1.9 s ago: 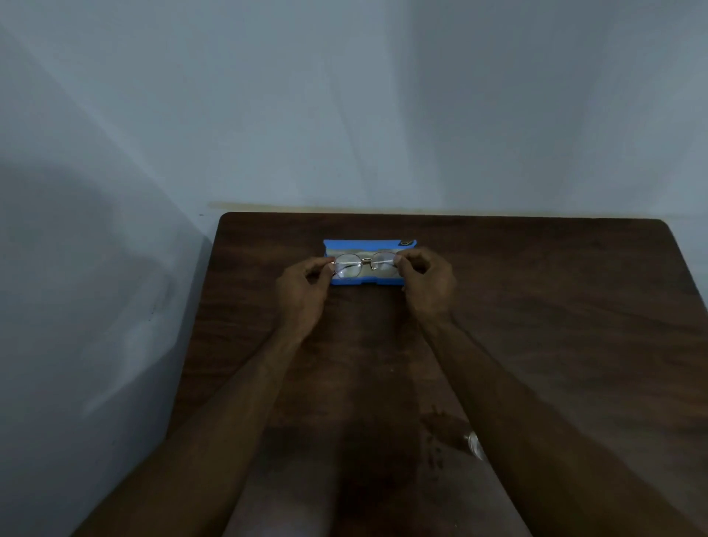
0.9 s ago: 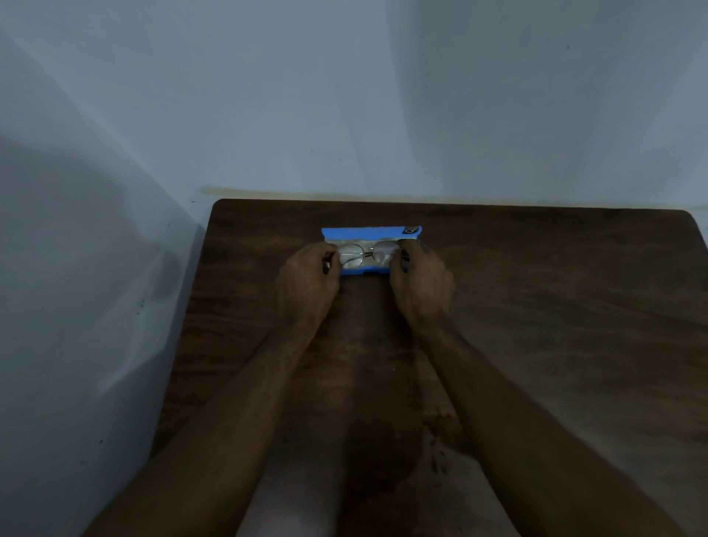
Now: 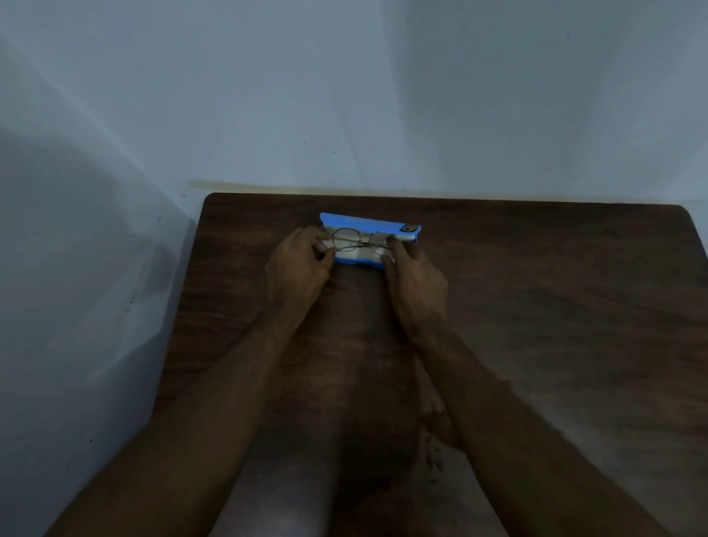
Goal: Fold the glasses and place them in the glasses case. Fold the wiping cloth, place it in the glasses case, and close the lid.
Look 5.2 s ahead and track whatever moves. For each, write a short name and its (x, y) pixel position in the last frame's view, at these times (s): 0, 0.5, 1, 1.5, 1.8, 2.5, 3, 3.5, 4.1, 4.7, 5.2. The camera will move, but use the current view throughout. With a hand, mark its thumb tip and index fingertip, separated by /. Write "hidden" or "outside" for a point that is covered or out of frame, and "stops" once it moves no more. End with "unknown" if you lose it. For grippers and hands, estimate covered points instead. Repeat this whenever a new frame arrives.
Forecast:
yellow wiping cloth: hidden hidden hidden hidden hidden (577, 500) (577, 500) (571, 496) (646, 443) (596, 318) (461, 236)
left hand: (331, 249)/(326, 238) (335, 246)/(328, 244) (324, 256)/(321, 245) (324, 258)/(318, 238) (329, 259)/(319, 240) (353, 291)/(342, 269) (564, 421)/(574, 419) (628, 446)/(629, 446) (618, 381)/(629, 390) (556, 305)/(576, 291) (388, 250)/(408, 240)
right hand: (388, 255)/(393, 238) (388, 261)/(392, 241) (394, 265)/(395, 254) (395, 268)/(394, 264) (398, 277)/(398, 259) (421, 287)/(423, 260) (611, 451)/(622, 428) (553, 503)/(561, 475) (652, 436)/(638, 421) (606, 310)/(576, 297) (485, 251)/(481, 197)

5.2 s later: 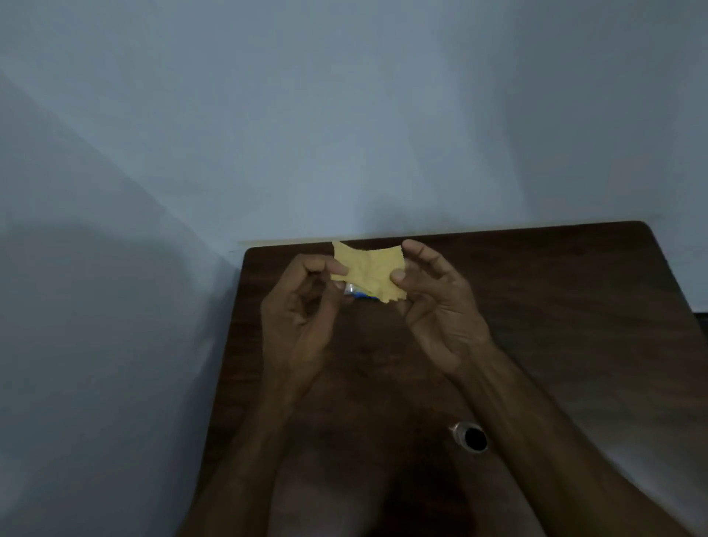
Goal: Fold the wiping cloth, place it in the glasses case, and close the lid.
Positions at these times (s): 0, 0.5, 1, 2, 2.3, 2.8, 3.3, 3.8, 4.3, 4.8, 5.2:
yellow wiping cloth: (370, 271) (357, 297) (340, 318) (341, 324) (341, 328) (350, 323) (354, 302) (358, 284) (358, 285) (356, 287) hidden
left hand: (332, 282)/(341, 275) (337, 295)/(352, 288) (322, 313)/(317, 295) (324, 327)/(321, 302) (319, 324)/(320, 326) (337, 324)/(329, 306) (341, 298)/(339, 287) (345, 284)/(337, 277) (341, 287)/(339, 283) (315, 264)/(310, 268) (327, 273)/(325, 272)
right hand: (393, 278)/(398, 244) (373, 300)/(380, 266) (361, 331)/(373, 311) (362, 332)/(366, 310) (377, 331)/(362, 325) (385, 319)/(374, 303) (370, 308)/(369, 299) (378, 284)/(379, 279) (375, 290)/(377, 284) (405, 262)/(406, 274) (392, 266)/(396, 273)

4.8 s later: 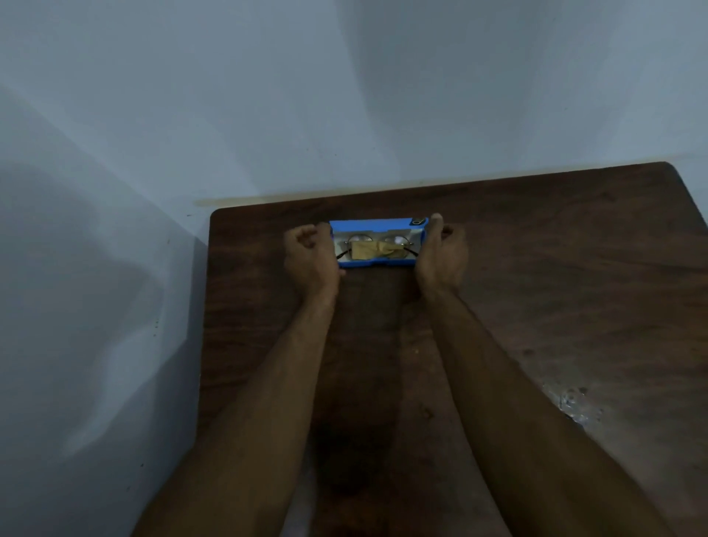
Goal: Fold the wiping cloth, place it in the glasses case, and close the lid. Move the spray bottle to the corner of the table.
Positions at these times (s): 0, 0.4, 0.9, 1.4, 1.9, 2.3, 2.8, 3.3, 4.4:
blue glasses case: (378, 244) (375, 246) (376, 249) (350, 217) (345, 212) (347, 211) (342, 215) stops
small clear spray bottle with black cap: (551, 431) (551, 431) (551, 431) (551, 431) (551, 431) (551, 431) (551, 431) (551, 431) (484, 277)
left hand: (322, 224)/(314, 229) (336, 235)/(329, 234) (337, 246)/(325, 230) (311, 216)/(301, 213) (306, 208)/(294, 206) (317, 224)/(294, 217) (392, 397)/(388, 373) (407, 427)/(408, 403) (396, 304)/(364, 273)
right hand: (439, 215)/(435, 230) (418, 222)/(421, 230) (419, 233)/(425, 227) (398, 207)/(398, 206) (391, 204)/(390, 201) (388, 220)/(397, 213) (431, 430)/(436, 394) (552, 486)/(575, 471) (469, 291)/(490, 269)

